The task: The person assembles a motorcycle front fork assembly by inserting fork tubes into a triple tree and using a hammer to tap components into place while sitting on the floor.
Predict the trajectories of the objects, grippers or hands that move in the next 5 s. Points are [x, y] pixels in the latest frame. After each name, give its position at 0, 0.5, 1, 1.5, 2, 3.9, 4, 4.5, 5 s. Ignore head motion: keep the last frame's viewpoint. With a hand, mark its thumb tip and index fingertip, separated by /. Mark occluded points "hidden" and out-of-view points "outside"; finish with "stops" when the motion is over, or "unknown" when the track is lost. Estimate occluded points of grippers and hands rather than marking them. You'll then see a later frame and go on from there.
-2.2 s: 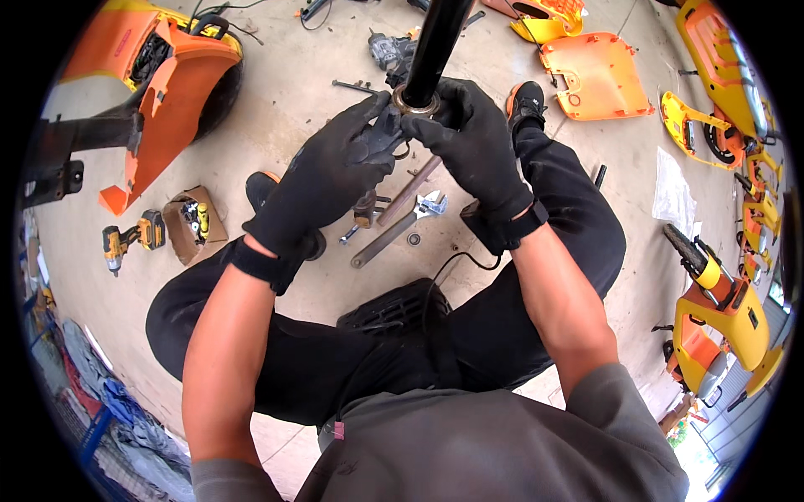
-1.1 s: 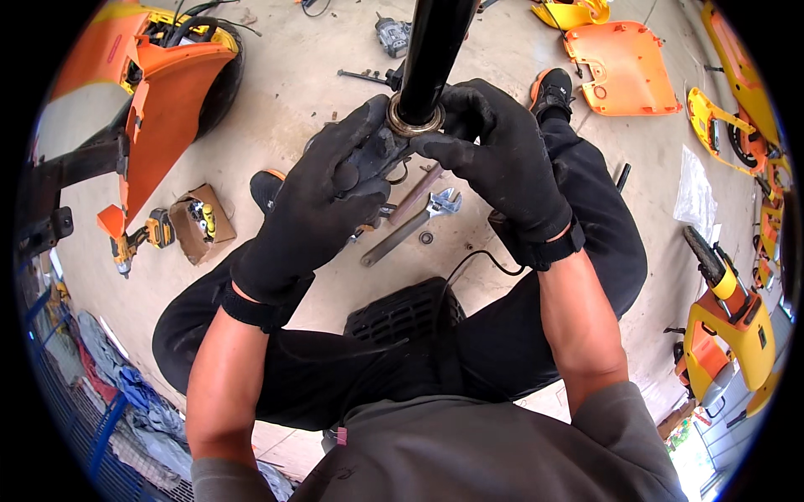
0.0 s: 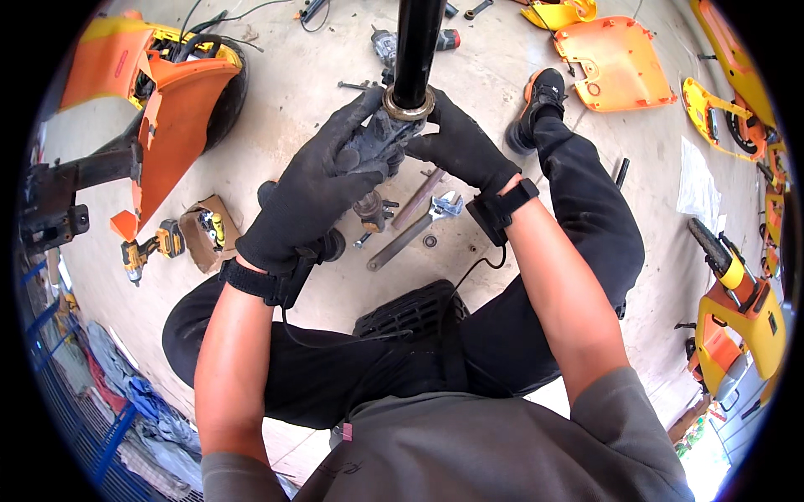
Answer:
black front fork assembly with orange reflectors: [400, 120] [445, 123] [468, 86] outside [452, 7] [373, 149] [361, 150] [339, 134] [338, 126]
hammer with brown handle: [425, 190] [425, 190] [425, 190] [425, 190] [425, 190] [425, 190] [425, 190] [437, 171] [442, 169]
left hand: [382, 173]/[377, 95] [391, 217]/[370, 148] [386, 200]/[380, 176] [278, 348]/[200, 272] [149, 340]/[136, 267] [197, 182]/[209, 114] [220, 164]/[219, 107] [199, 119]/[205, 81] [180, 134]/[191, 86]
right hand: [404, 143]/[410, 90] [426, 106]/[427, 91] [448, 81]/[447, 76] [448, 39]/[451, 45] [335, 68]/[329, 87] [302, 131]/[253, 158] [299, 132]/[245, 163] [442, 157]/[451, 171] [452, 140]/[455, 146]

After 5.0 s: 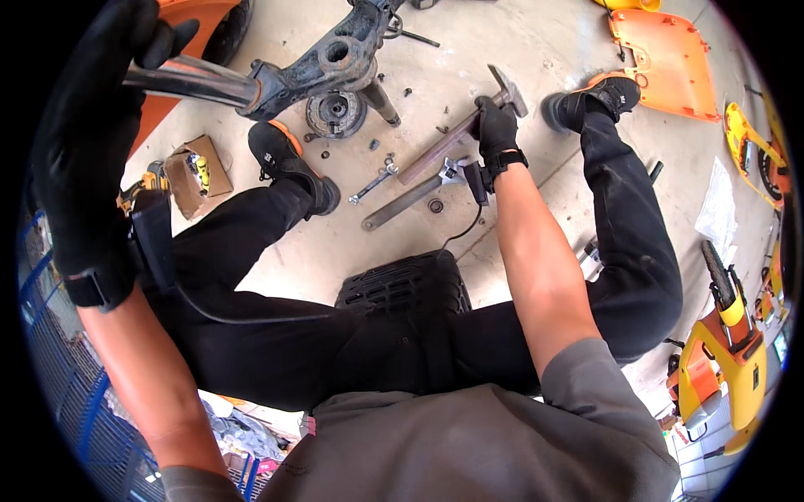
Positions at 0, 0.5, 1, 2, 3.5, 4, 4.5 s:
black front fork assembly with orange reflectors: [333, 59] [337, 82] [289, 93] [312, 114] hidden hidden [250, 71]
hammer with brown handle: [462, 128] [489, 24] [442, 81] [502, 172] [411, 46] [428, 41] [405, 42]
left hand: [117, 83]/[133, 20] [147, 55]/[180, 20] [159, 41]/outside [157, 39]/outside unknown
right hand: [480, 97]/[481, 105] outside [370, 44]/[375, 33] [513, 87]/[518, 72] [372, 58]/[375, 37] [382, 54]/[381, 36] [382, 55]/[369, 33]

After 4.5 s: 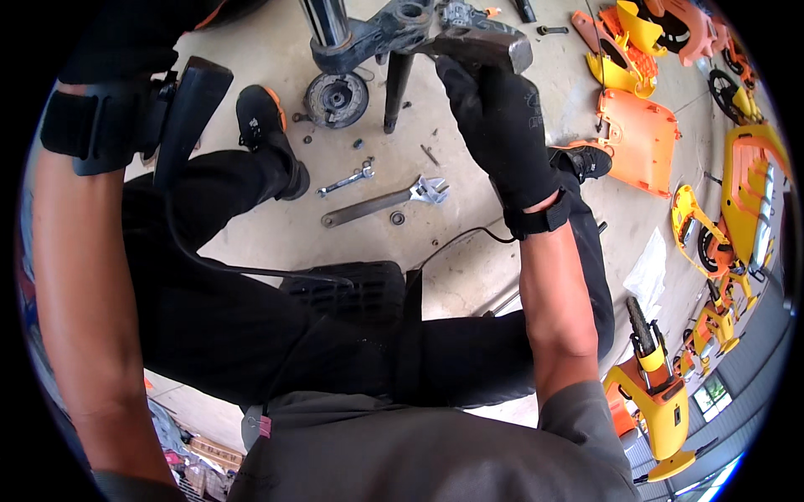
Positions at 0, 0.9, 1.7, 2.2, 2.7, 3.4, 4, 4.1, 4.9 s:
black front fork assembly with orange reflectors: [393, 25] hidden [418, 28] [409, 27] [412, 30] [410, 22] [413, 28] [414, 28] [420, 42]
hammer with brown handle: [484, 70] [496, 63] [505, 65] [499, 63] [508, 73] [491, 64] [508, 61] [506, 61] [506, 80]
right hand: [453, 70]/[451, 47] [462, 64]/[460, 62] [459, 58]/[469, 49] [462, 69]/[466, 49] [455, 79]/[456, 67] [460, 77]/[460, 61] [462, 61]/[467, 42] [461, 62]/[467, 43] [469, 80]/[472, 61]

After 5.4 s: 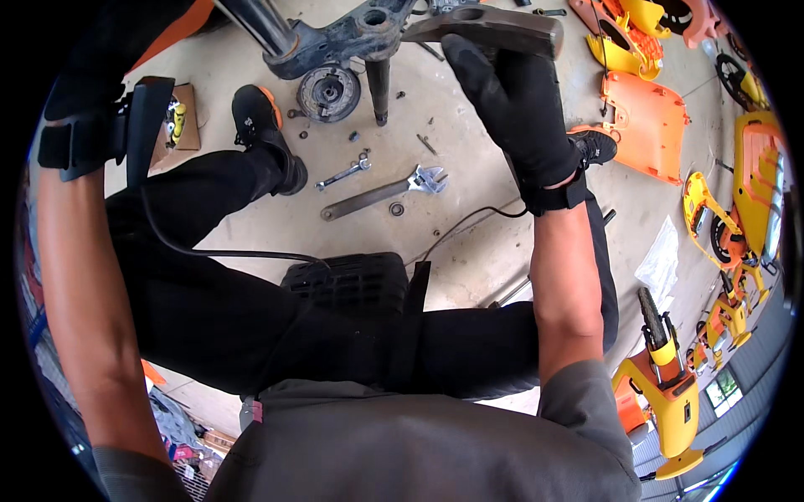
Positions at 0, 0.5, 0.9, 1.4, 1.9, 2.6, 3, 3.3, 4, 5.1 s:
black front fork assembly with orange reflectors: [366, 30] [360, 30] [367, 31] [362, 27] [356, 31] [354, 35] [356, 27] [346, 21] [401, 36] [418, 71]
hammer with brown handle: [494, 49] [468, 53] [500, 49] [481, 51] [464, 63] [460, 61] [468, 96] [449, 92] [486, 98] [505, 241]
right hand: [445, 61]/[447, 38] [435, 62]/[430, 40] [441, 57]/[441, 40] [439, 56]/[437, 35] [423, 74]/[424, 55] [432, 65]/[432, 50] [476, 29]/[456, 44] [459, 36]/[455, 37] [505, 21]/[499, 17] [444, 115]/[478, 69]

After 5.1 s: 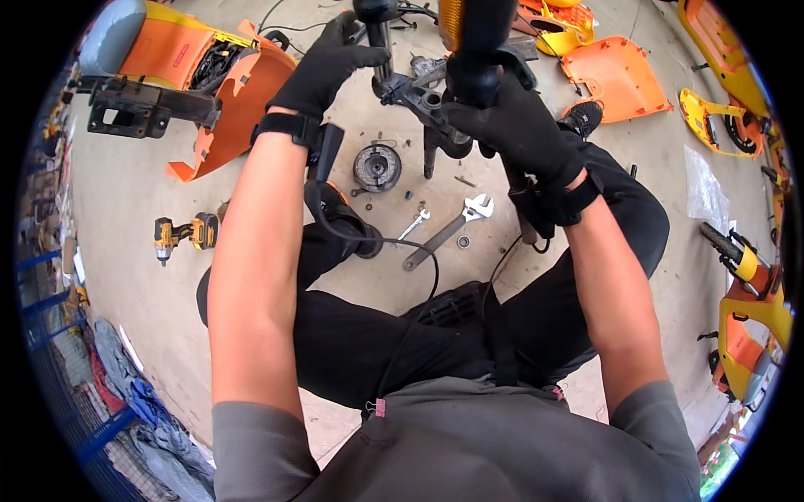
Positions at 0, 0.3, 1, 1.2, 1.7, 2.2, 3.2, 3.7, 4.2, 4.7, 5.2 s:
black front fork assembly with orange reflectors: [428, 104] [430, 102] [439, 97] [447, 87] [414, 86] [435, 107] [436, 104] [437, 104] [435, 109] [435, 113] [408, 111]
hammer with brown handle: [513, 157] [524, 132] [505, 126] [513, 126] [508, 120] [514, 115] [517, 120] [519, 123] [525, 137] [525, 151] [504, 165]
left hand: [380, 55]/[371, 29] [393, 75]/[399, 71] [409, 105]/[413, 91] [408, 101]/[415, 97] [393, 106]/[400, 103] [415, 132]/[419, 119] [418, 133]/[423, 122] [415, 132]/[421, 119] [399, 118]/[400, 108] [400, 115]/[399, 107] [391, 105]/[388, 98]
right hand: [446, 105]/[451, 84] [480, 67]/[481, 70] [482, 39]/[481, 31] [508, 37]/[506, 29] [498, 48]/[493, 54] [517, 51]/[495, 55] [518, 49]/[499, 70] [521, 50]/[499, 71] [508, 86]/[494, 94] [497, 115]/[484, 107] [459, 152]/[455, 136]

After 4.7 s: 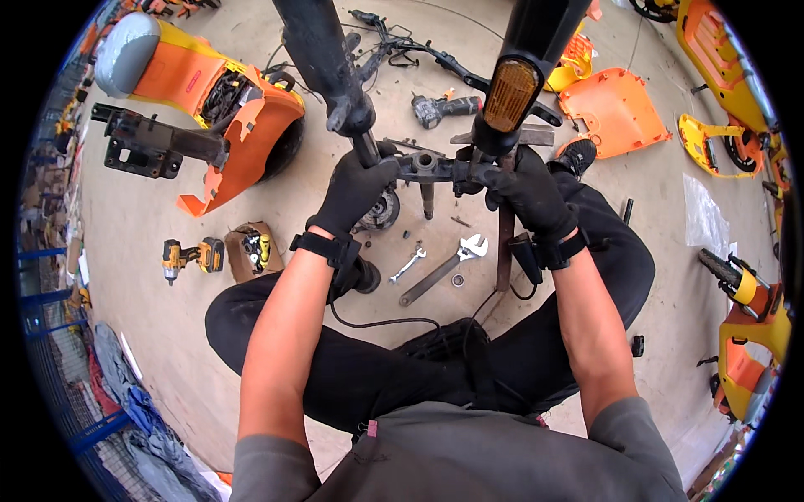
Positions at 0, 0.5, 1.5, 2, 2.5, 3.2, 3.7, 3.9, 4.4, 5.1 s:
black front fork assembly with orange reflectors: [426, 164] [401, 162] [415, 179] [408, 184] [397, 180] [406, 177] stops
hammer with brown handle: [507, 203] [487, 218] [439, 253] [482, 231] [467, 210] [462, 207] [463, 202] [461, 198] stops
left hand: [394, 164]/[394, 155] [387, 152]/[385, 144] [409, 244]/[405, 224] [402, 222]/[402, 209] [380, 210]/[386, 194] [389, 203]/[394, 189] [384, 194]/[390, 183] [384, 197]/[392, 183] [380, 195]/[390, 183] [389, 214]/[390, 183]
right hand: [481, 171]/[471, 160] [443, 207]/[442, 189] [413, 241]/[406, 217] [463, 205]/[454, 206] [447, 206]/[443, 194] [435, 206]/[440, 186] [433, 203]/[443, 184] [431, 203]/[437, 179] [427, 208]/[431, 182] [424, 205]/[431, 187]

